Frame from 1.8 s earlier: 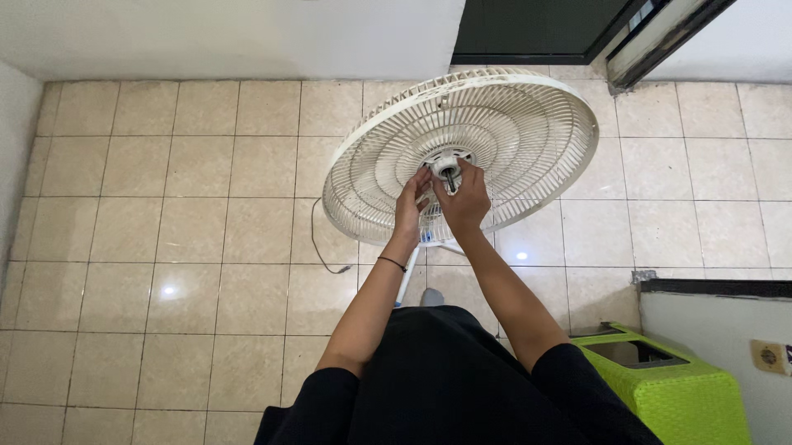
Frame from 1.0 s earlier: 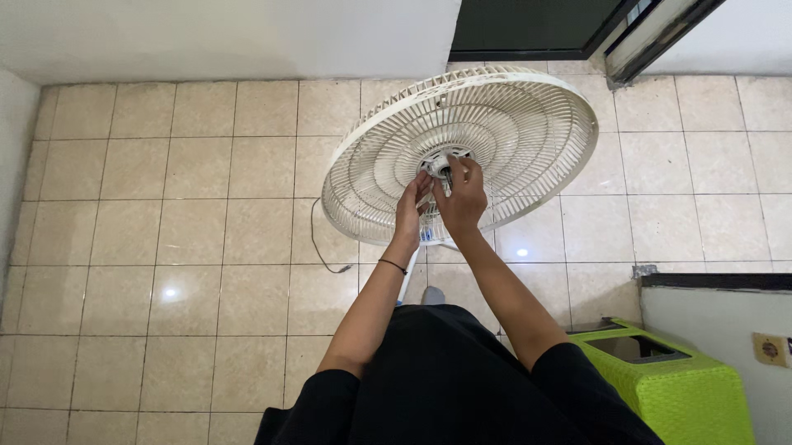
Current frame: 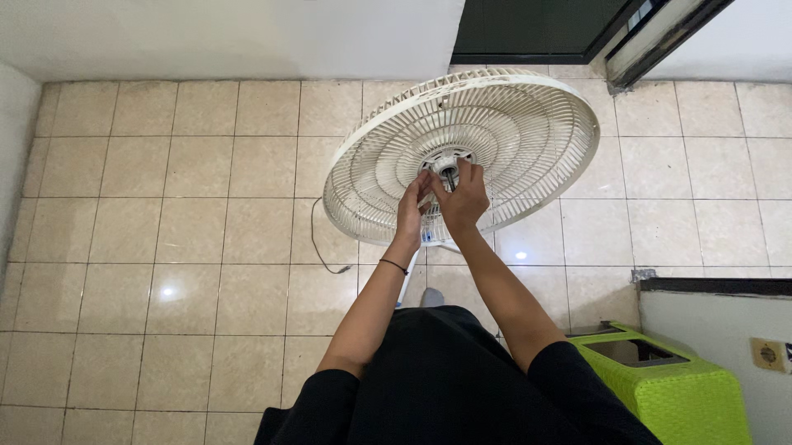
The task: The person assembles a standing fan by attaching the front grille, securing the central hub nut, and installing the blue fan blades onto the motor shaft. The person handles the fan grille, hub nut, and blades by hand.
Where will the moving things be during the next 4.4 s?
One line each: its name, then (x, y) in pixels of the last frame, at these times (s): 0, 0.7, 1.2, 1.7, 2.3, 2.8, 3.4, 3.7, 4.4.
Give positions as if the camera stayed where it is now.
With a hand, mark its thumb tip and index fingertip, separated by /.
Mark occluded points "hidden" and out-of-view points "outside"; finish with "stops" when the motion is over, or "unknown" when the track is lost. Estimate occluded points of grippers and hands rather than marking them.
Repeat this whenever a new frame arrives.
right hand: (432, 174)/(458, 160) (435, 177)/(457, 161) (439, 166)/(463, 170) (437, 189)/(455, 162) (438, 180)/(457, 164) (437, 168)/(462, 164) (443, 164)/(463, 169) (449, 165)/(461, 175) (442, 190)/(449, 165)

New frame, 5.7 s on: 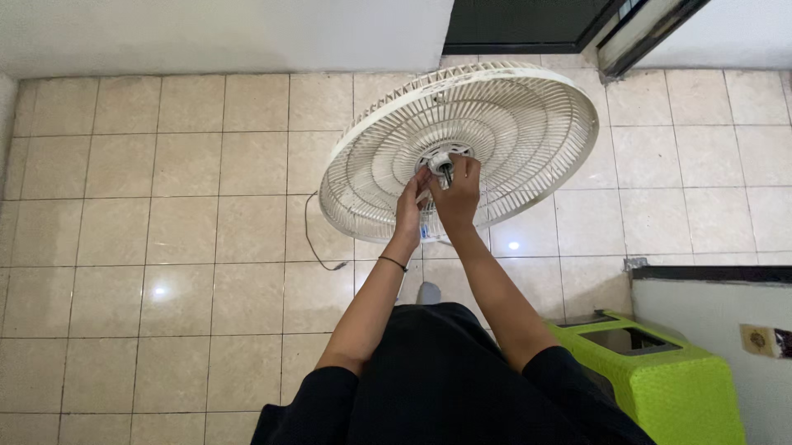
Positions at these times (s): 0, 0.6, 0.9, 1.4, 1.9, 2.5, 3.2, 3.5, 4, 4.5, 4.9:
white standing fan with rear grille: (455, 151) (455, 151) (457, 150) (459, 154) (458, 156) (447, 162) (447, 162) (453, 163) (454, 170) (451, 185) (445, 181)
left hand: (411, 179)/(426, 168) (412, 179)/(424, 168) (413, 179)/(426, 168) (414, 179)/(427, 168) (414, 183)/(427, 170) (412, 202)/(426, 190) (391, 234)/(393, 224) (431, 192)/(441, 190) (446, 184)/(454, 187) (442, 202)/(449, 205) (441, 194)/(449, 194)
right hand: (434, 175)/(451, 156) (434, 159)/(454, 167) (431, 169)/(449, 154) (436, 167)/(456, 161) (435, 166)/(457, 161) (430, 210)/(451, 194) (405, 265)/(416, 239) stops

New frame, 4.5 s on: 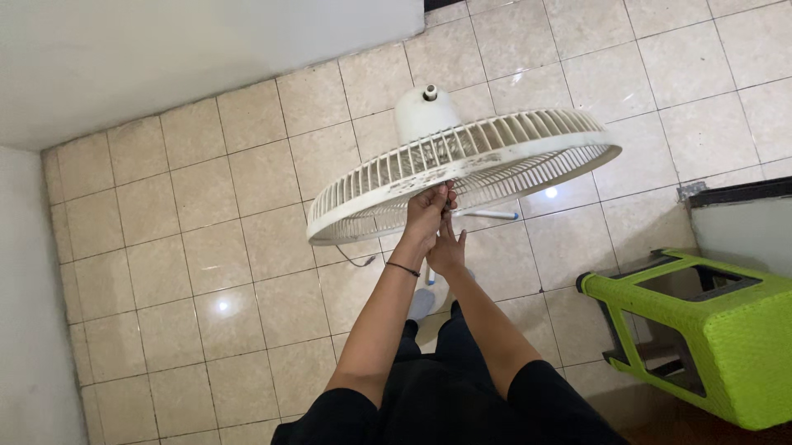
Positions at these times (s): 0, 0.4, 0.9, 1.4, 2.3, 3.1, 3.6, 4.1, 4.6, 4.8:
white standing fan with rear grille: (452, 167) (444, 165) (544, 200) stops
left hand: (445, 188)/(454, 189) (442, 179)/(451, 177) (450, 198)/(464, 195) (583, 336)/(589, 332) outside outside outside outside outside outside
right hand: (425, 247)/(431, 225) (424, 251)/(433, 226) (470, 276)/(488, 257) (587, 383)/(602, 380) outside outside outside outside outside outside

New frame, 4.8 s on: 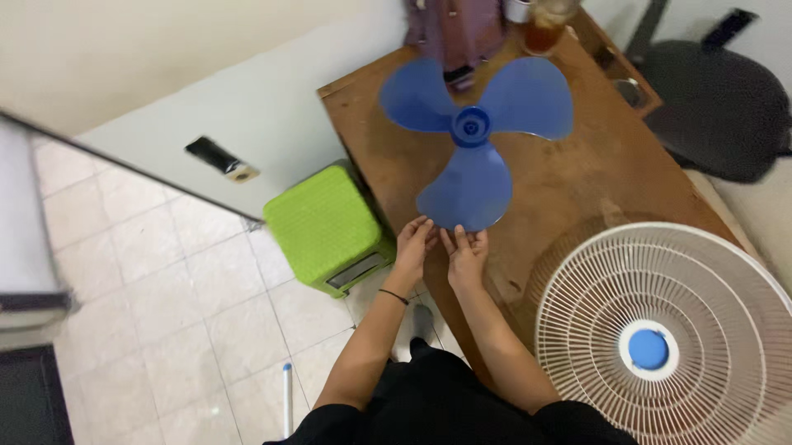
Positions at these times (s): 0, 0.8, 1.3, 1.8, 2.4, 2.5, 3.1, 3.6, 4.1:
blue three-blade fan propeller: (470, 126) (278, 261) (212, 386) outside outside outside outside outside outside
left hand: (429, 221)/(427, 217) (256, 346)/(250, 340) (185, 435)/(195, 428) outside outside outside outside outside outside
right hand: (459, 227)/(467, 215) (324, 356)/(323, 340) (284, 421)/(280, 415) (268, 421)/(260, 412) outside outside outside outside outside

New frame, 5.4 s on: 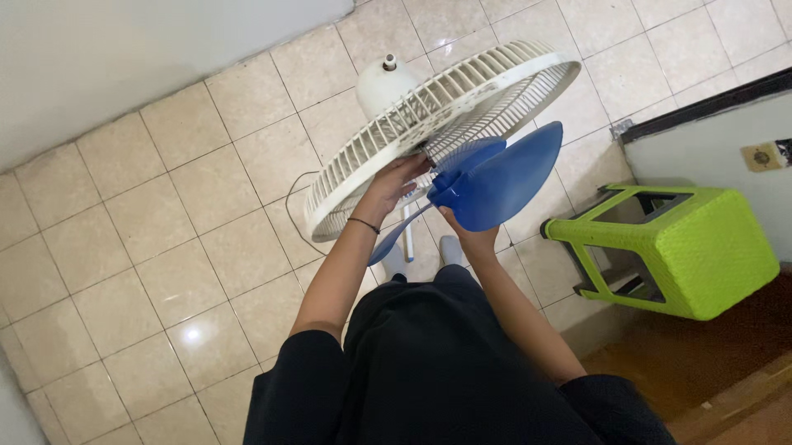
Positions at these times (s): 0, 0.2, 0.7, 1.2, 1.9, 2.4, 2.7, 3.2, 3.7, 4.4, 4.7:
white standing fan with rear grille: (431, 133) (431, 134) (434, 133) (439, 130) (440, 129) (440, 125) (440, 126) (442, 126) (442, 127) (448, 133) (446, 132)
left hand: (421, 156)/(428, 161) (423, 155)/(433, 156) (421, 165)/(428, 162) (437, 160)/(441, 162) (437, 160)/(441, 160) (438, 156)/(443, 161) (439, 156)/(442, 159) (437, 146)/(441, 145) (436, 150)/(441, 152) (436, 160)/(441, 156) (432, 177)/(432, 162)
right hand: (442, 208)/(465, 189) (435, 205)/(456, 187) (431, 201)/(455, 185) (448, 194)/(470, 179) (439, 191)/(470, 177) (437, 193)/(468, 171) (437, 188)/(474, 172) (436, 194)/(474, 172) (437, 194)/(468, 177) (449, 197)/(476, 175) (451, 197)/(469, 179)

